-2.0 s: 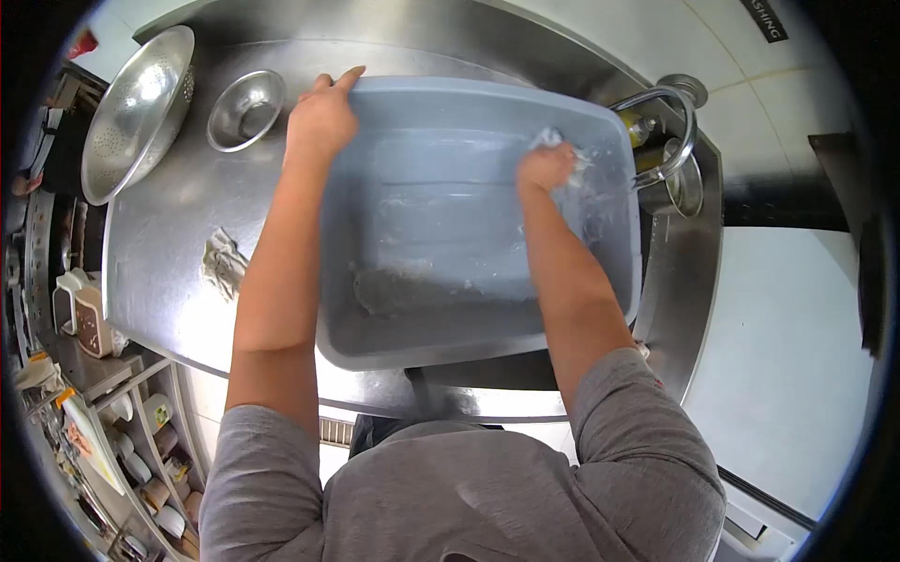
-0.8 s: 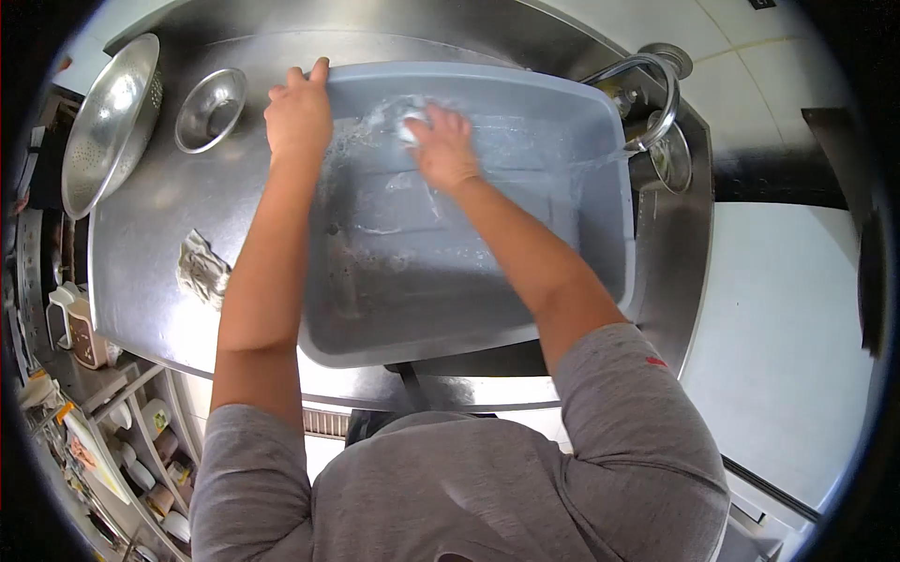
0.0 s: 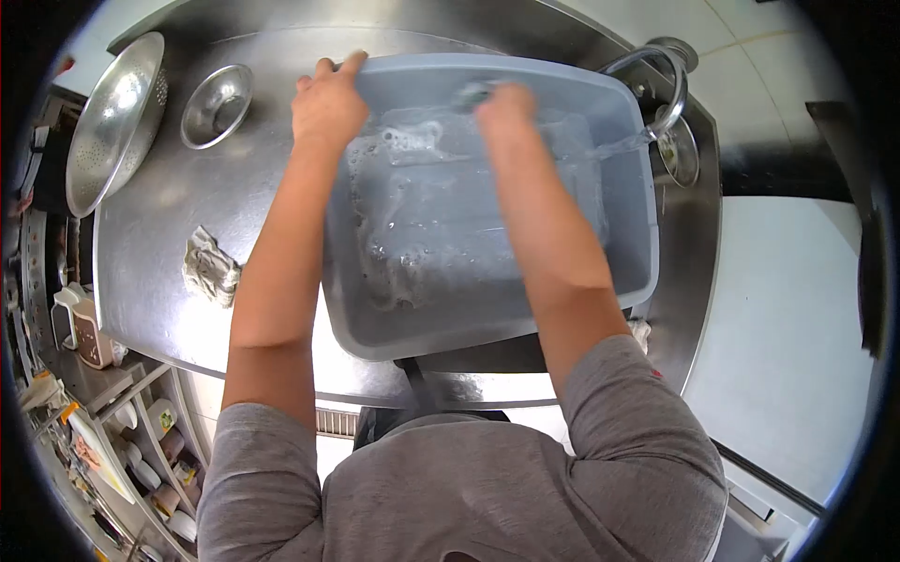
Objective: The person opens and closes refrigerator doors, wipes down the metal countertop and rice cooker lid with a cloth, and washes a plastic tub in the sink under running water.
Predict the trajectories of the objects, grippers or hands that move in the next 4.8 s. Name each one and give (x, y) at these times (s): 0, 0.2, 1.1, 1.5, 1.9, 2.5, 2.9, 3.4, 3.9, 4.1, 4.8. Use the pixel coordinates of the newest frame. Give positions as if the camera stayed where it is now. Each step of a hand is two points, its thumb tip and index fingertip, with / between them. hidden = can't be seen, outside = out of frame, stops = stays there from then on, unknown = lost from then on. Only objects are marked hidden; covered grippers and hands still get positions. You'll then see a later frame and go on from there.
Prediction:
gray plastic tub: (485, 205) (495, 204) (503, 211) (502, 220) (504, 217) (507, 217) (508, 219) (466, 246) (618, 274) (671, 286) (754, 346)
blue-green scrubbing pad: (475, 96) (487, 93) (510, 274) (605, 136) (570, 158) (674, 149) stops
left hand: (346, 92)/(359, 54) (378, 79)/(377, 51) (394, 67)/(371, 55) (395, 74)/(369, 55) (391, 73)/(362, 57) (391, 72)/(363, 56) (392, 74)/(364, 53) (312, 227)/(292, 196) (459, 191)/(456, 178) (511, 208)/(522, 200) (625, 228)/(623, 221)
right hand: (500, 79)/(493, 74) (473, 84)/(469, 84) (500, 301)/(501, 277) (610, 164)/(605, 149) (575, 166)/(577, 146) (633, 130)/(633, 120) (625, 141)/(627, 138) (583, 222)/(597, 222) (731, 295)/(725, 295) (777, 316)/(772, 313) (808, 465)/(815, 450)

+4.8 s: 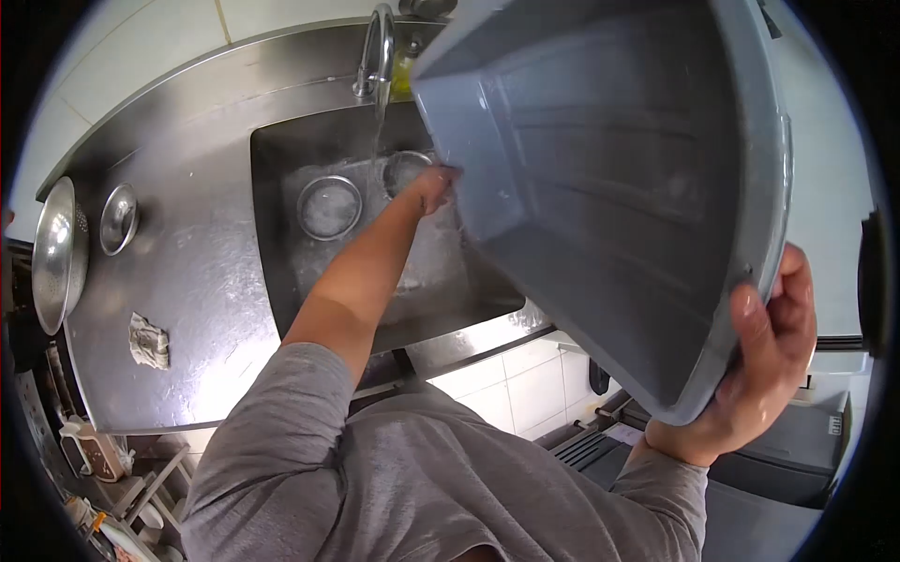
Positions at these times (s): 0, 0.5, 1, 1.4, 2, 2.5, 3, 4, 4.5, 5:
gray plastic tub: (612, 197) (520, 217) (321, 232) (304, 215) (307, 197) (303, 205) (294, 203) (295, 191) (294, 194) (270, 214)
left hand: (453, 171)/(455, 166) (380, 95)/(369, 115) (199, 182)/(175, 210) (181, 205)/(167, 219) (197, 188)/(184, 200) (200, 181)/(184, 190) (193, 186)/(180, 196) (179, 195)/(165, 207) (176, 196)/(163, 207) (149, 232)/(138, 246)
right hand: (741, 273)/(751, 249) (672, 267)/(662, 251) (481, 201)/(479, 197) (396, 81)/(382, 84) (254, 137)/(249, 128) (265, 206)/(263, 167) (286, 288)/(265, 282) (355, 140)/(379, 118) (369, 162)/(364, 134) (377, 143)/(359, 114)

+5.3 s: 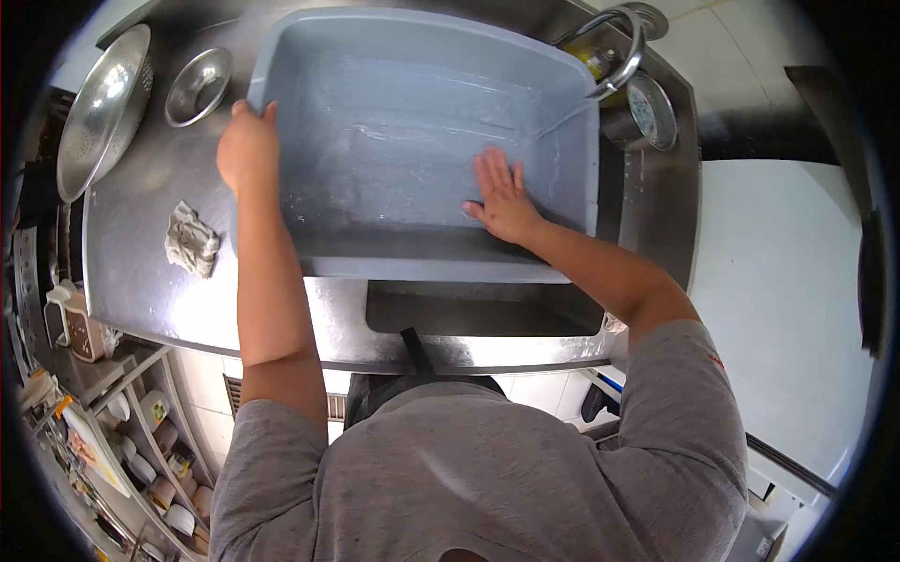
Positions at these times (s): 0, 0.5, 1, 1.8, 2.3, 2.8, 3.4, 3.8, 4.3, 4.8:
gray plastic tub: (425, 148) (437, 150) (435, 149) (435, 139) (437, 141) (440, 142) (442, 143) (444, 145) (436, 162) (505, 185)
left hand: (272, 101)/(244, 112) (296, 88)/(268, 95) (301, 85)/(275, 94) (299, 83)/(274, 87) (298, 84)/(274, 88) (298, 84)/(273, 90) (295, 87)/(269, 91) (295, 86)/(269, 95) (297, 117)/(276, 117) (589, 119)/(546, 105)
right hand: (464, 203)/(468, 159) (319, 200)/(309, 163) (315, 222)/(301, 217) (517, 110)/(543, 100) (442, 105)/(475, 87) (427, 103)/(441, 90) (392, 130)/(388, 110) (550, 180)/(541, 155) (556, 182)/(550, 186) (492, 266)/(489, 260)

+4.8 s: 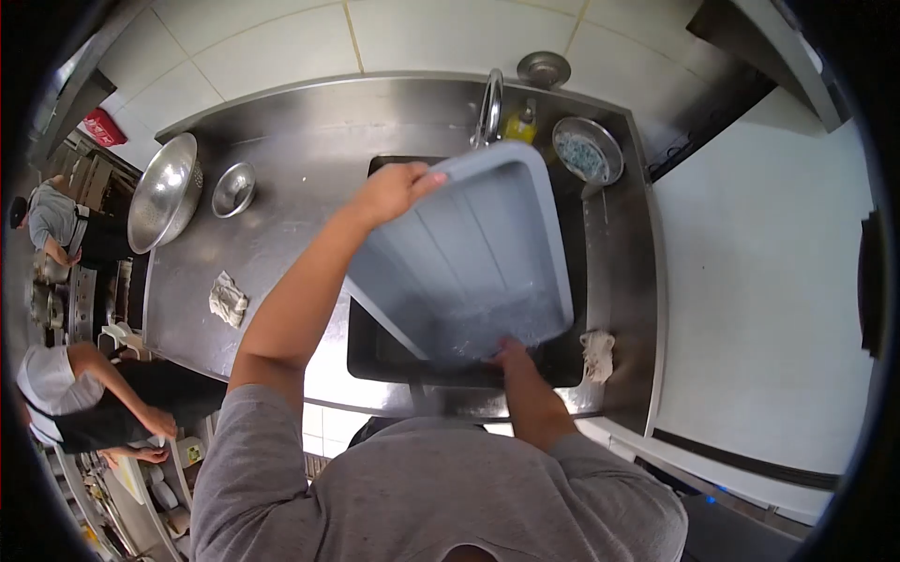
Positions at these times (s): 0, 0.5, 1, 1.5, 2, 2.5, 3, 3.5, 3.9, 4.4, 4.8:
gray plastic tub: (467, 256) (496, 262) (475, 260) (398, 268) (461, 263) (498, 247) (411, 225) (326, 279) (302, 274) (317, 285) (351, 266)
left hand: (444, 178)/(426, 179) (507, 177)/(505, 153) (408, 229)/(399, 215) (215, 242)/(237, 243) (343, 230)/(354, 226) (383, 206)/(396, 209) (289, 185)/(293, 189) (197, 258)/(209, 282) (181, 282)/(194, 296) (198, 282)/(212, 291) (226, 248)/(239, 238)
right hand: (493, 338)/(493, 333) (494, 342)/(491, 342) (519, 331)/(516, 328) (578, 304)/(568, 291) (594, 301)/(584, 289) (607, 298)/(612, 279) (527, 260)/(506, 258) (488, 182)/(498, 165) (490, 155)/(496, 140) (462, 256)/(453, 262) (482, 325)/(476, 310)

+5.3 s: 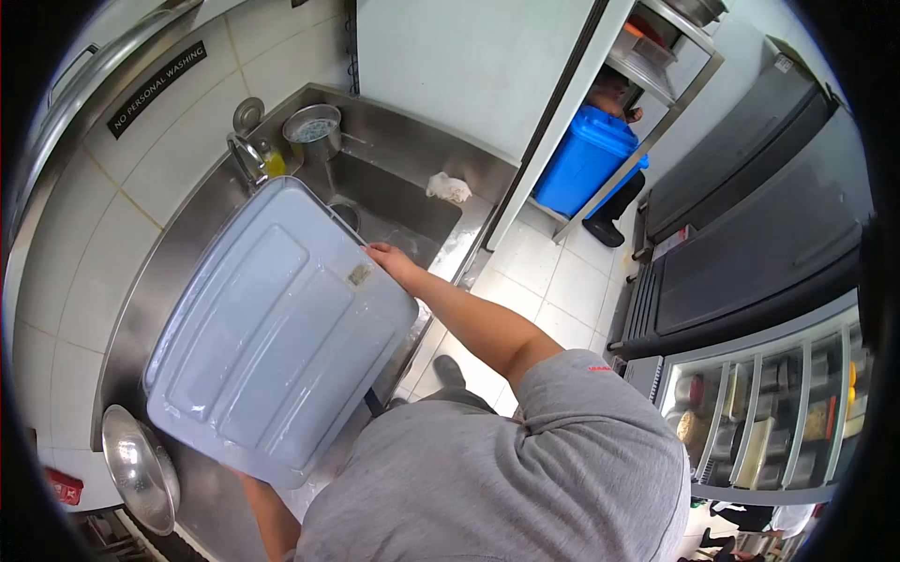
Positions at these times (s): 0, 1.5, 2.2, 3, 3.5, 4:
gray plastic tub: (278, 334) (483, 164) (510, 175) (504, 158) (468, 174) (656, 224)
left hand: (229, 425)/(228, 414) (336, 306)/(339, 299) (269, 193)/(271, 191) (291, 204)/(295, 209) (379, 225)/(394, 215) (482, 225)/(495, 221)
right hand: (363, 244)/(361, 249) (583, 150)/(587, 161) (622, 192)/(612, 193) (616, 190)/(615, 210) (558, 178)/(574, 179) (757, 319)/(751, 320)

